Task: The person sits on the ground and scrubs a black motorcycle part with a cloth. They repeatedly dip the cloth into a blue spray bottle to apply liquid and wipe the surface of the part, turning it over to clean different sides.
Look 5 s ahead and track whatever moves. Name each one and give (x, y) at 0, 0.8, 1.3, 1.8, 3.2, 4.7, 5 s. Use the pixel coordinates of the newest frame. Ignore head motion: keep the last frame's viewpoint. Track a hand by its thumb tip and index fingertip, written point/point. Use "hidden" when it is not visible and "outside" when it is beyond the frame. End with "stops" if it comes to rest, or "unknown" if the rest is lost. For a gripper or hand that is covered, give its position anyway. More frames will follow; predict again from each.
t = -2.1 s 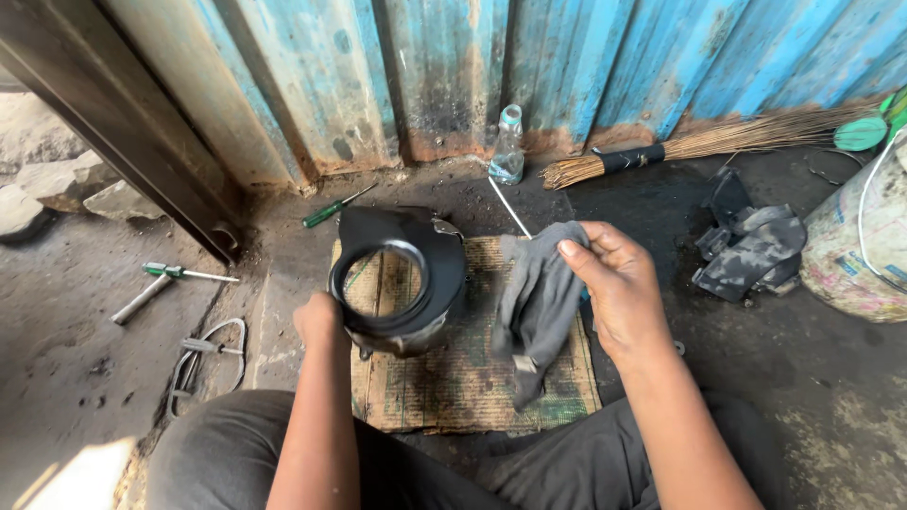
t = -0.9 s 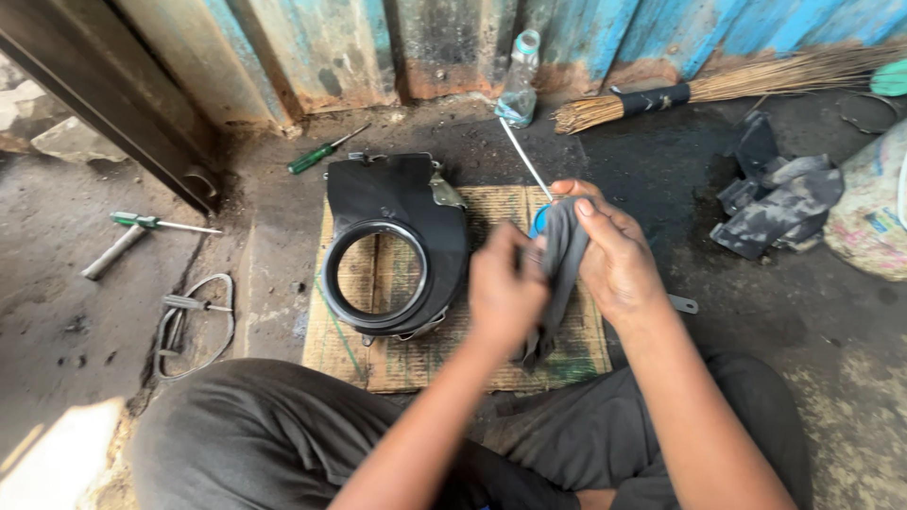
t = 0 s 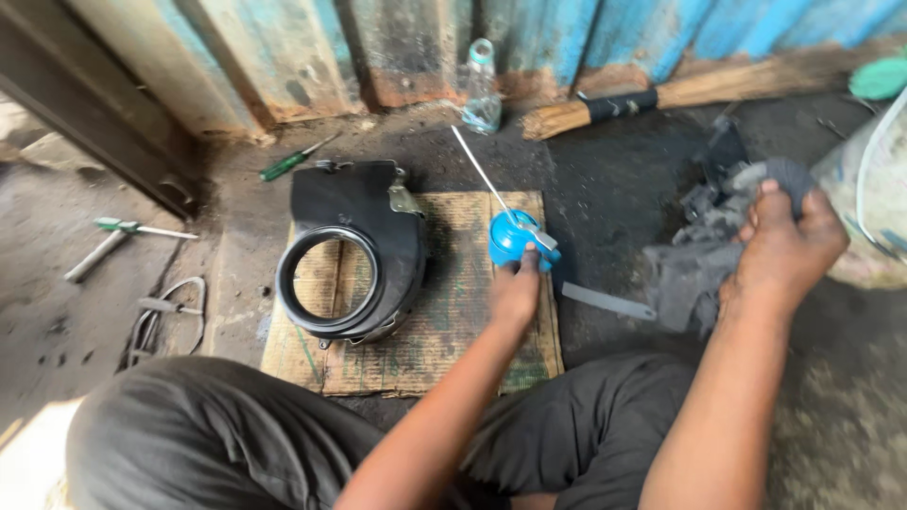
grey cloth: (709, 262) (646, 258) (640, 250) (638, 261) (525, 251) (620, 239) (625, 246)
blue oil can with long spout: (517, 239) (524, 227) (524, 234) (510, 243) (373, 210) (532, 220) (510, 223)
left hand: (531, 246)/(530, 266) (547, 233)/(536, 258) (552, 239)/(552, 256) (480, 231)/(485, 267) (330, 189)/(342, 223) (492, 226)/(500, 251) (489, 241)/(467, 223)
right hand: (769, 185)/(776, 190) (690, 186)/(688, 180) (686, 185)/(675, 184) (687, 172)/(683, 181) (566, 193)/(555, 180) (700, 180)/(686, 167) (700, 178)/(674, 163)

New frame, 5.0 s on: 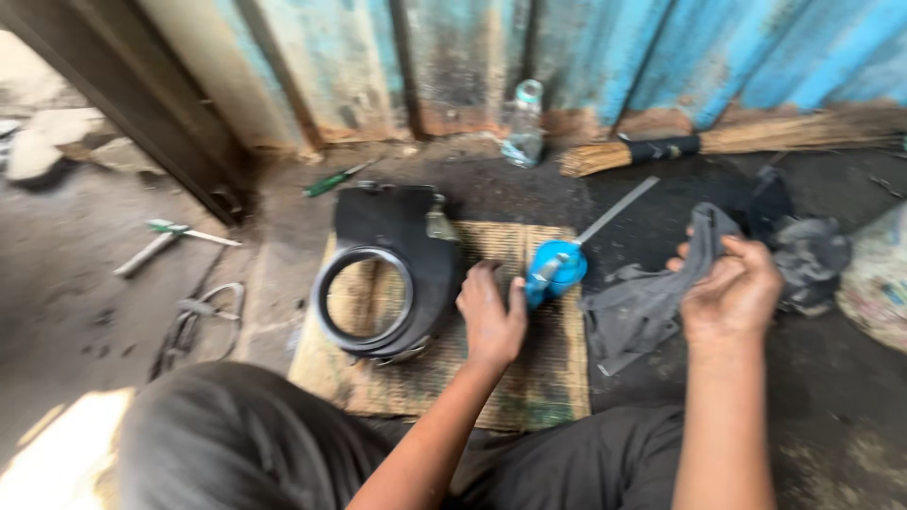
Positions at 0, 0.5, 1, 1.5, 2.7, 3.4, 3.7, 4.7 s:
black motorcycle fan cover: (387, 269) (394, 272) (405, 276) (401, 234) (412, 273) (418, 270) (417, 276) (418, 268)
grey cloth: (655, 297) (642, 301) (644, 304) (542, 304) (495, 345) (470, 312) (501, 334) (483, 324)
left hand: (518, 281)/(497, 260) (354, 312)/(336, 296) (427, 318)/(396, 318) (383, 188)/(412, 194) (401, 227)/(391, 255) (402, 220)/(373, 255) (403, 223)/(377, 256) (402, 221)/(387, 254)
right hand: (735, 238)/(708, 220) (715, 243)/(692, 228) (700, 243)/(690, 225) (559, 267)/(548, 241) (513, 287)/(516, 275) (476, 330)/(478, 324) (521, 285)/(524, 275) (507, 308)/(503, 291)

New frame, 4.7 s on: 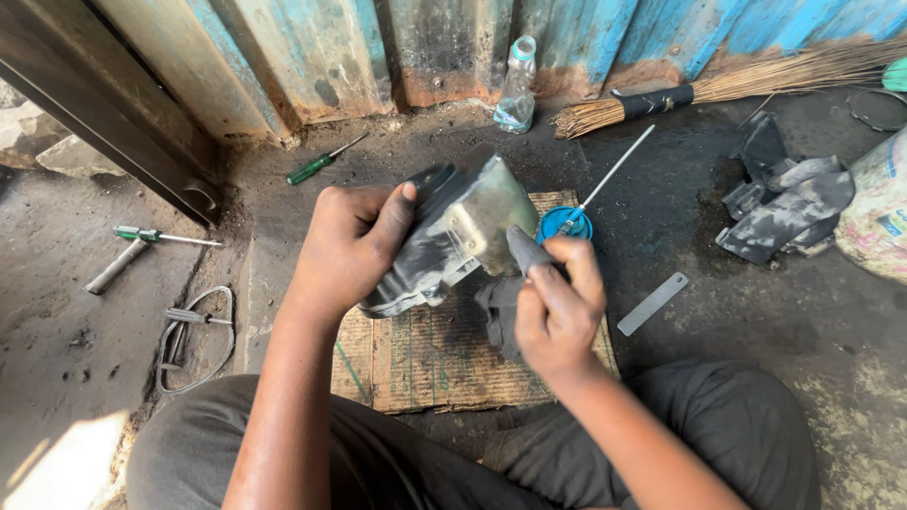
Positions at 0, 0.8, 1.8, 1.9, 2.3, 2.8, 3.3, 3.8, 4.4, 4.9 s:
black motorcycle fan cover: (446, 237) (447, 226) (464, 230) (455, 221) (456, 212) (453, 226) (447, 241) (442, 230) (446, 244) (444, 239)
grey cloth: (510, 295) (523, 265) (534, 221) (534, 247) (520, 261) (546, 245) (538, 240) (518, 236) (532, 230) (521, 249)
left hand: (413, 189)/(396, 229) (420, 173)/(414, 217) (446, 188)/(431, 230) (424, 171)/(414, 212) (416, 166)/(411, 208) (418, 184)/(401, 229) (416, 193)/(401, 235) (409, 181)/(393, 229) (415, 198)/(389, 240) (415, 186)/(386, 230)
right hand: (535, 274)/(528, 256) (534, 279)/(517, 259) (556, 254)/(534, 232) (554, 278)/(532, 255) (531, 276)/(511, 253) (564, 249)/(541, 218) (554, 247)/(537, 223) (536, 260)/(514, 240) (541, 214)/(529, 196) (534, 273)/(517, 247)

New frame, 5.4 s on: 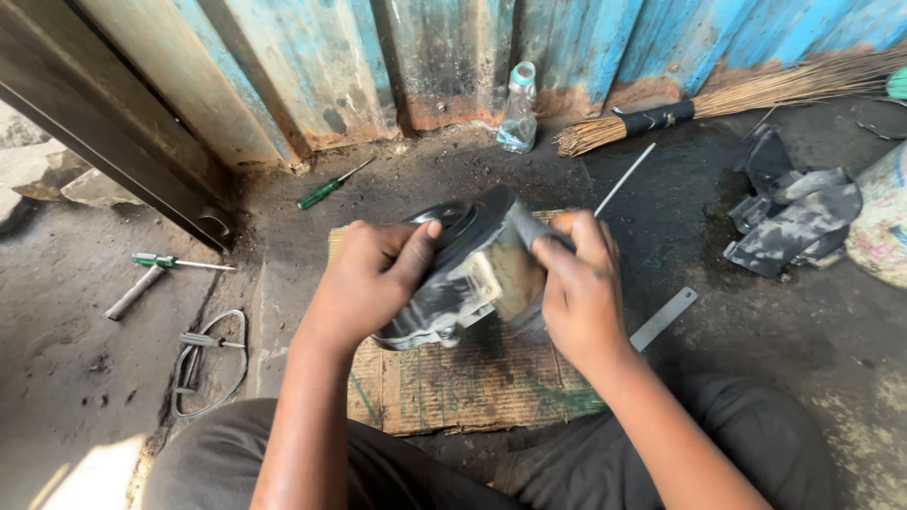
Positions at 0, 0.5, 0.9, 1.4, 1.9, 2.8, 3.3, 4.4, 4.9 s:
black motorcycle fan cover: (456, 272) (457, 283) (461, 296) (461, 289) (459, 285) (452, 295) (442, 267) (477, 280) (477, 283)
grey cloth: (533, 255) (532, 259) (541, 265) (557, 275) (560, 282) (542, 306) (578, 365) (555, 274) (545, 259)
left hand: (437, 225)/(424, 259) (450, 246)/(435, 270) (466, 267)/(439, 289) (455, 258)/(428, 288) (449, 254)/(423, 286) (432, 242)/(417, 267) (416, 184)/(398, 193) (455, 198)/(443, 223) (461, 201)/(446, 223)
right hand: (553, 260)/(533, 238) (555, 280)/(529, 251) (562, 275)/(550, 264) (572, 260)/(558, 248) (561, 265)/(545, 236) (552, 264)/(552, 232) (559, 296)/(543, 246) (573, 265)/(560, 252) (566, 278)/(556, 262)

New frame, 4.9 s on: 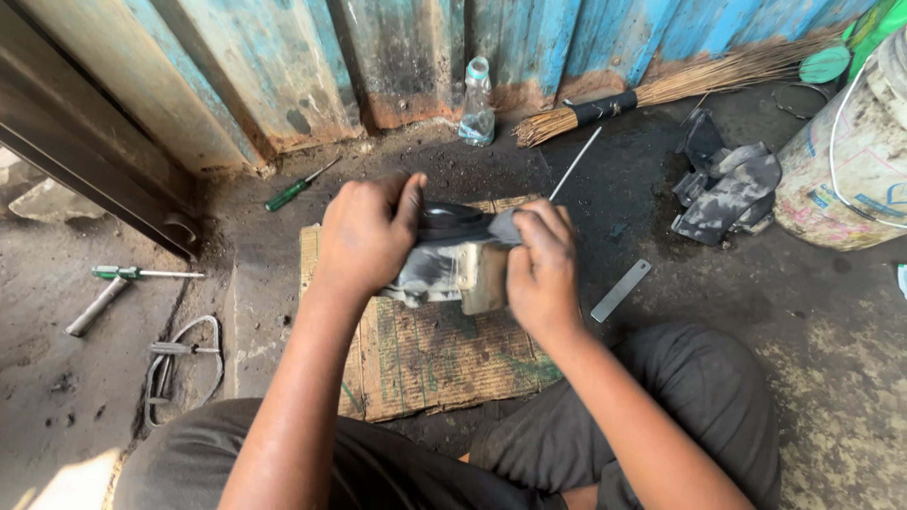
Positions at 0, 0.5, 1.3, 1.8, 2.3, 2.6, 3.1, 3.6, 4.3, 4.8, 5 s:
black motorcycle fan cover: (444, 255) (442, 255) (443, 230) (435, 244) (429, 246) (425, 247) (430, 253) (426, 255) (426, 244) (426, 250) (420, 256)
grey cloth: (506, 231) (509, 236) (494, 258) (495, 253) (488, 279) (483, 290) (492, 289) (496, 292) (501, 300) (512, 300) (540, 304)
left hand: (424, 178)/(412, 202) (423, 181)/(415, 199) (418, 174)/(410, 204) (445, 186)/(412, 228) (443, 190)/(423, 226) (440, 193)/(417, 232) (458, 203)/(426, 243) (469, 212)/(445, 245) (454, 198)/(441, 234) (453, 203)/(437, 235) (465, 222)/(447, 257)
right hand: (526, 247)/(515, 233) (531, 252)/(521, 238) (512, 280)/(501, 265) (504, 271)/(483, 234) (505, 277)/(485, 242) (508, 299)/(486, 263) (510, 293)/(495, 263) (519, 277)/(502, 242) (529, 296)/(515, 261) (539, 305)/(522, 274) (565, 261)/(552, 237)

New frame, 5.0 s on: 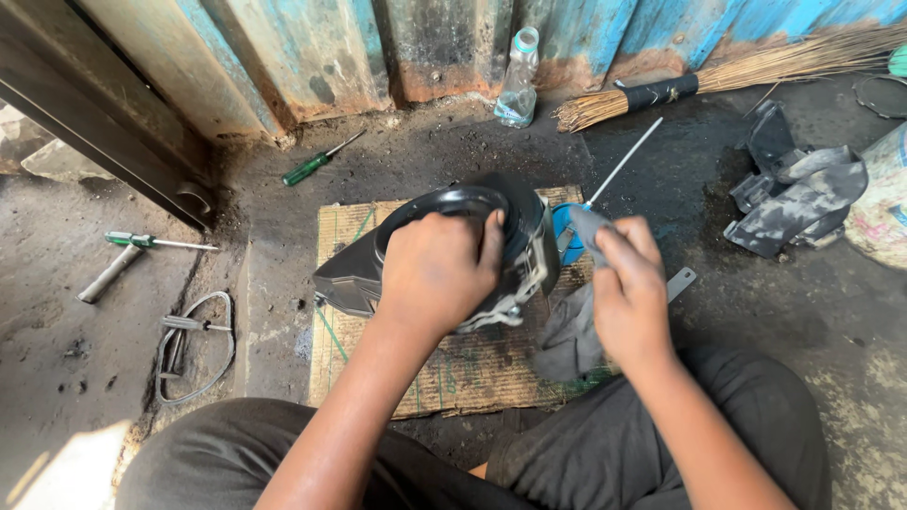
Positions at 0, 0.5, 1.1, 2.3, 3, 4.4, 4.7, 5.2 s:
black motorcycle fan cover: (446, 252) (434, 252) (424, 255) (458, 238) (464, 234) (467, 228) (468, 233) (468, 242)
grey cloth: (574, 312) (568, 316) (553, 335) (553, 261) (542, 303) (526, 329) (537, 247) (540, 288)
left hand: (501, 218)/(476, 254) (507, 246)/(465, 280) (520, 268)/(479, 296) (478, 174)/(455, 222) (475, 169)/(446, 219) (466, 162)/(446, 210) (475, 166)/(451, 212) (491, 183)/(467, 229)
right hand: (607, 266)/(595, 238) (598, 270)/(586, 250) (559, 250)/(543, 219) (568, 291)/(552, 259) (559, 299)/(541, 265) (548, 302)/(538, 274) (559, 282)/(540, 238) (565, 283)/(540, 248)

